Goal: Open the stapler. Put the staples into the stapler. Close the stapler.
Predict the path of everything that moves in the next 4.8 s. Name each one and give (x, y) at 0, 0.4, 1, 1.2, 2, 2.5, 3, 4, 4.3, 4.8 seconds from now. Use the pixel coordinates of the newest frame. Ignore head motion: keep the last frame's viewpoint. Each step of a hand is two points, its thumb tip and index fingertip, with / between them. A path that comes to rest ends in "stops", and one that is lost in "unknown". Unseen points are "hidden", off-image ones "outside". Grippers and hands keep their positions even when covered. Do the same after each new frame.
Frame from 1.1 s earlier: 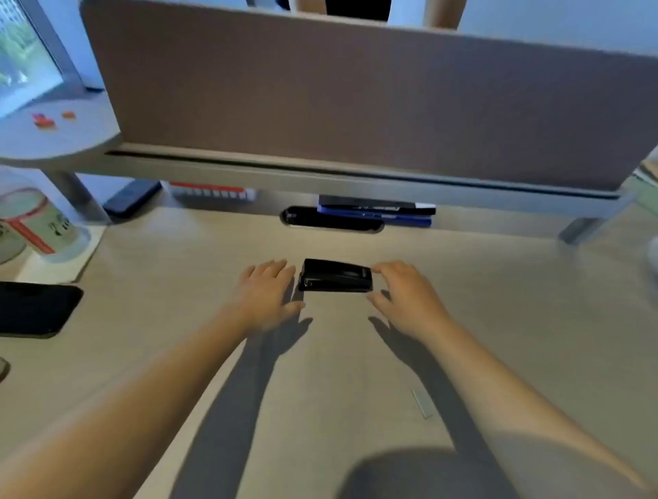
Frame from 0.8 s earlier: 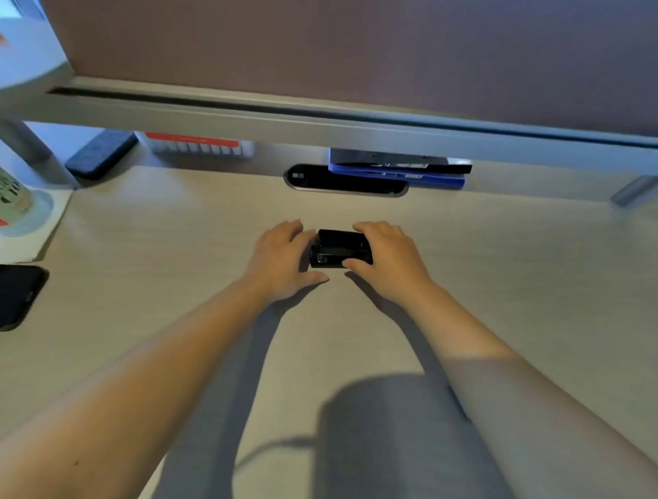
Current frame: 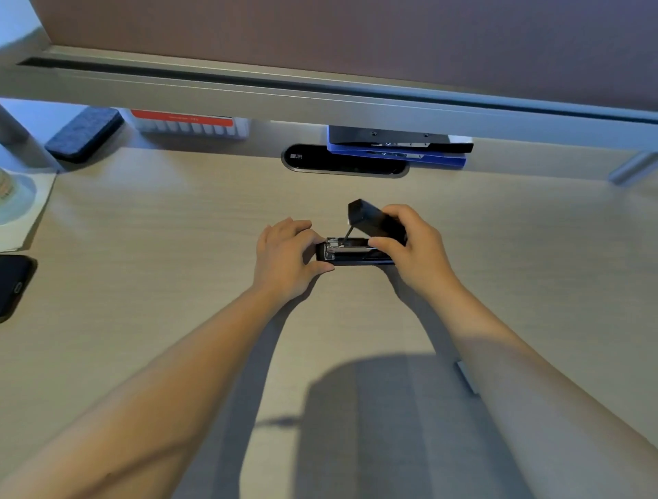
black stapler: (358, 248) (381, 251) (389, 258) (404, 282) (416, 426) (408, 455) (407, 456) (393, 453) (392, 456) (397, 474)
silver strip of staples: (467, 378) (467, 378) (467, 378) (467, 378) (424, 466) (393, 450) (389, 454) hidden hidden hidden
left hand: (330, 264)/(321, 240) (330, 265)/(319, 243) (340, 275)/(326, 252) (352, 296)/(341, 270) (360, 434)/(348, 404) (359, 460)/(351, 420) (359, 460)/(350, 417) (327, 449)/(317, 407) (325, 451)/(317, 410) (333, 450)/(323, 408)
right hand: (370, 234)/(372, 212) (440, 218)/(436, 213) (436, 299)/(457, 274) (440, 364)/(462, 330) (431, 480)/(424, 450) (397, 461)/(392, 435) (394, 466)/(388, 435) (435, 464)/(450, 421) (468, 472)/(488, 425) (470, 463)/(504, 469)

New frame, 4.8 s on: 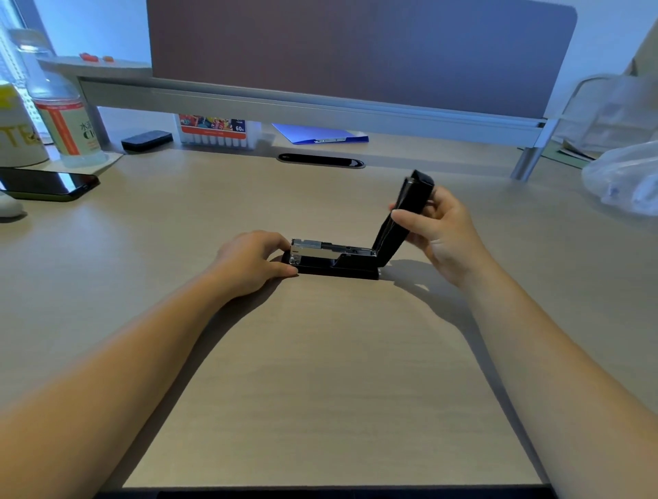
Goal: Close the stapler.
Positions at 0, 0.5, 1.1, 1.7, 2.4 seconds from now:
black stapler: (345, 258) (336, 250) (342, 251) (342, 251) (342, 191)
left hand: (299, 264)/(293, 246) (307, 266)/(300, 248) (308, 267)/(315, 209) (305, 267)/(305, 215) (314, 203)/(313, 174)
right hand: (388, 217)/(403, 196) (322, 244)/(315, 215) (357, 266)/(364, 231) (368, 271)/(370, 239) (360, 204)/(364, 185)

